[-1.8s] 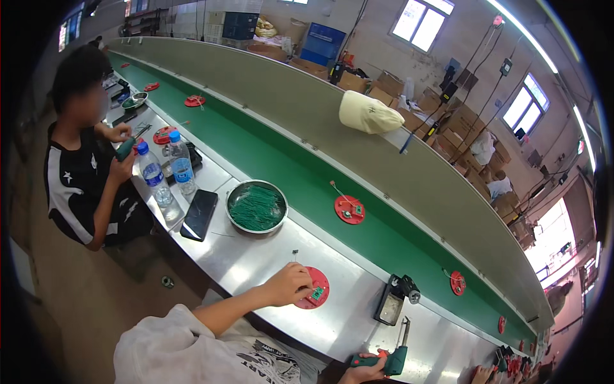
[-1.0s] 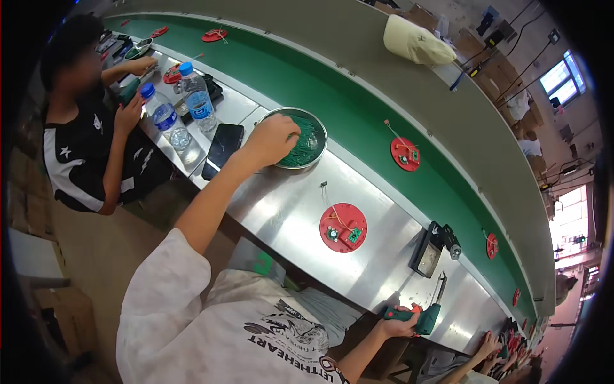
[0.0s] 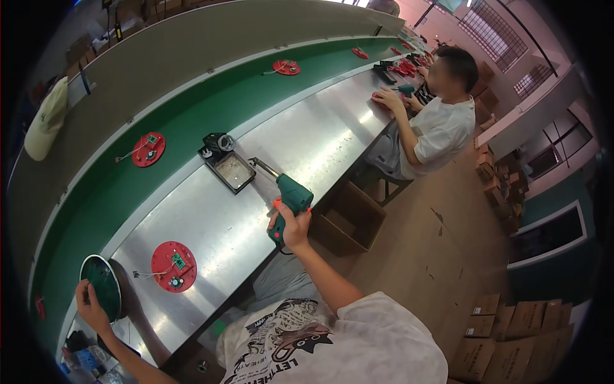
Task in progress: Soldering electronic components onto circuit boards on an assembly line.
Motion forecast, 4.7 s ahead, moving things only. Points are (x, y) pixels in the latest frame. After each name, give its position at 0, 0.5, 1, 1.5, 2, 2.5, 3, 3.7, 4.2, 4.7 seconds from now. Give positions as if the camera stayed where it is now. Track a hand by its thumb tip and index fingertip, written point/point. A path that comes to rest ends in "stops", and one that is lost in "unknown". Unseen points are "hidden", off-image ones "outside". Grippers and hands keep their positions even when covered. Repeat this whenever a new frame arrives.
green soldering gun: (293, 194) (288, 194) (294, 200) (271, 235) (251, 259) (249, 259) (250, 257) stops
left hand: (88, 286)/(87, 282) (83, 288)/(83, 283) (94, 290)/(93, 284) (166, 279)/(162, 267) (176, 274)/(173, 268) (181, 275)/(175, 267) stops
right hand: (280, 203)/(278, 198) (277, 206)/(274, 200) (282, 211)/(278, 200) (263, 257)/(252, 238) (250, 277)/(236, 268) (247, 278)/(236, 270) (250, 278)/(239, 269) stops

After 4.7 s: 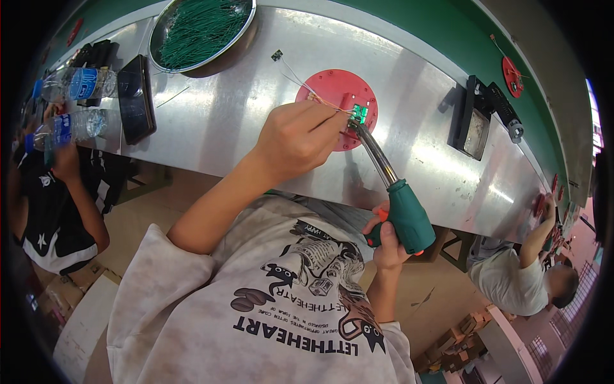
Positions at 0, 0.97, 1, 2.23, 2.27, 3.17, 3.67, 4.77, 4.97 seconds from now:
green soldering gun: (410, 216) (452, 222) (454, 221) (457, 203) (455, 204) (453, 194) stops
red disc with circuit board: (337, 109) (337, 109) (337, 109) (365, 114) (365, 116) (477, 43) stops
red disc with circuit board: outside outside outside outside outside outside outside (311, 122) (311, 122)
left hand: (330, 127)/(343, 116) (333, 124)/(344, 115) (333, 124)/(343, 115) (344, 93)/(339, 66) (343, 104)/(342, 72) outside outside (293, 69)/(304, 48) (221, 41)/(225, 33)
right hand: (384, 225)/(386, 199) (432, 220)/(431, 197) (436, 217)/(435, 195) (447, 198)/(444, 185) (443, 198)/(441, 185) (449, 194)/(434, 179) stops

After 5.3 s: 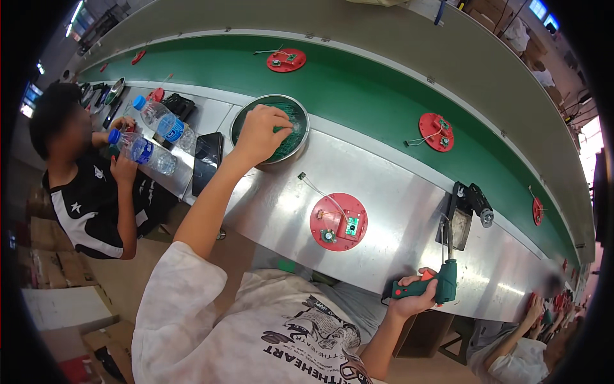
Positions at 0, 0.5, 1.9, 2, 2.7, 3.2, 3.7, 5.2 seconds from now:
green soldering gun: (445, 281) (444, 286) (403, 295) (410, 297) (424, 276) (427, 273) (400, 290) (420, 285)
left hand: (287, 130)/(289, 126) (304, 138)/(304, 134) (338, 231)/(341, 226) (338, 231)/(341, 228) (345, 235)/(345, 226) (338, 232)/(342, 223) (330, 228)/(338, 221) (333, 229)/(337, 223)
right hand: (437, 281)/(428, 271) (433, 284)/(427, 273) (381, 302)/(384, 285) (388, 302)/(393, 283) (415, 282)/(401, 279) (417, 277)/(408, 269) (383, 294)/(390, 275) (404, 289)/(409, 272)

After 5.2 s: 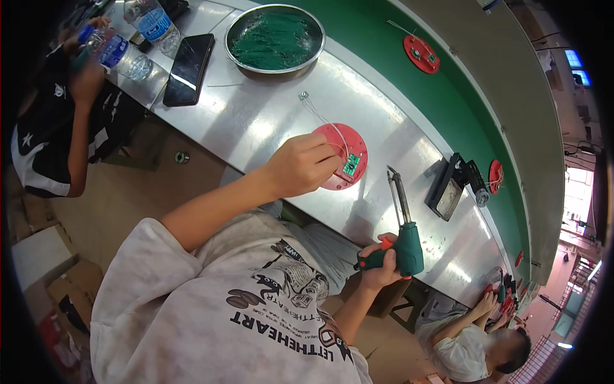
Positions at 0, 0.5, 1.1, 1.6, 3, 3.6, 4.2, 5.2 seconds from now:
green soldering gun: (408, 249) (430, 250) (426, 258) (425, 261) (433, 254) (432, 249) (432, 249) (364, 246)
red disc with circuit board: (338, 156) (338, 156) (417, 36) (462, 30) stops
red disc with circuit board: (421, 54) (421, 54) (421, 54) (442, 94) (317, 147) stops
left hand: (330, 168)/(337, 162) (332, 164)/(336, 155) (412, 71)/(424, 52) (443, 101)/(437, 86) (290, 31)/(290, 28) (292, 31)/(293, 26) (297, 24)/(297, 21) (306, 155)/(312, 149)
right hand: (391, 250)/(397, 233) (420, 248)/(418, 234) (419, 254)/(418, 241) (418, 255)/(415, 242) (430, 252)/(421, 239) (429, 252)/(417, 238) (428, 248)/(418, 235) (344, 250)/(350, 231)

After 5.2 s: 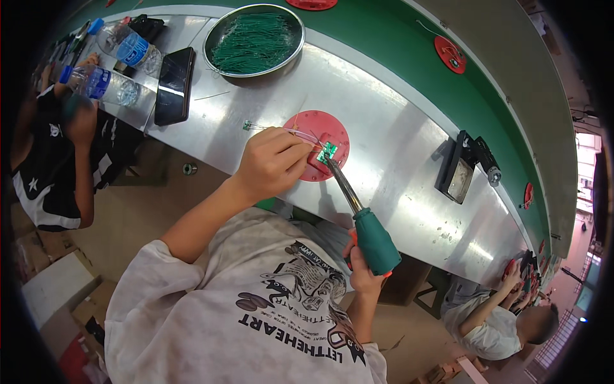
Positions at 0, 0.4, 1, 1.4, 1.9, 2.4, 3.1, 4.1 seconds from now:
green soldering gun: (375, 241) (379, 232) (402, 241) (403, 241) (395, 238) (376, 236) (394, 237) (449, 239)
red disc with circuit board: (316, 145) (316, 145) (316, 145) (316, 145) (316, 145) (316, 145) (316, 145) (329, 149)
left hand: (304, 155)/(309, 148) (305, 155)/(312, 147) (305, 155)/(313, 146) (307, 154)/(312, 147) (287, 144)/(291, 137) (300, 159)/(307, 152) (301, 161)/(308, 152) (310, 156)/(331, 135)
right hand: (355, 246)/(360, 227) (357, 240)/(360, 220) (380, 246)/(379, 223) (385, 245)/(382, 222) (376, 245)/(379, 219) (351, 244)/(355, 224) (370, 242)/(365, 228) (441, 240)/(433, 226)

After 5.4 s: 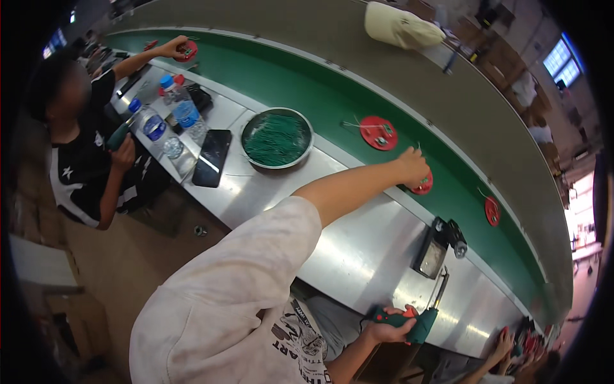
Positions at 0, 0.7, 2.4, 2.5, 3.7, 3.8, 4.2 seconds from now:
green soldering gun: (421, 325) (427, 318) (365, 298) (363, 297) (372, 298) (374, 298) (368, 294)
red disc with circuit board: (418, 179) (321, 225) stops
left hand: (415, 182)/(416, 175) (328, 228)/(326, 224) (308, 228)/(311, 224) (308, 227)/(311, 223) (312, 223)/(316, 221) stops
right hand: (416, 320)/(412, 308) (422, 315)/(416, 303) (350, 303)/(355, 287) (347, 302)/(351, 286) (353, 299)/(355, 286) (356, 300)/(359, 285) (351, 297)/(357, 280)

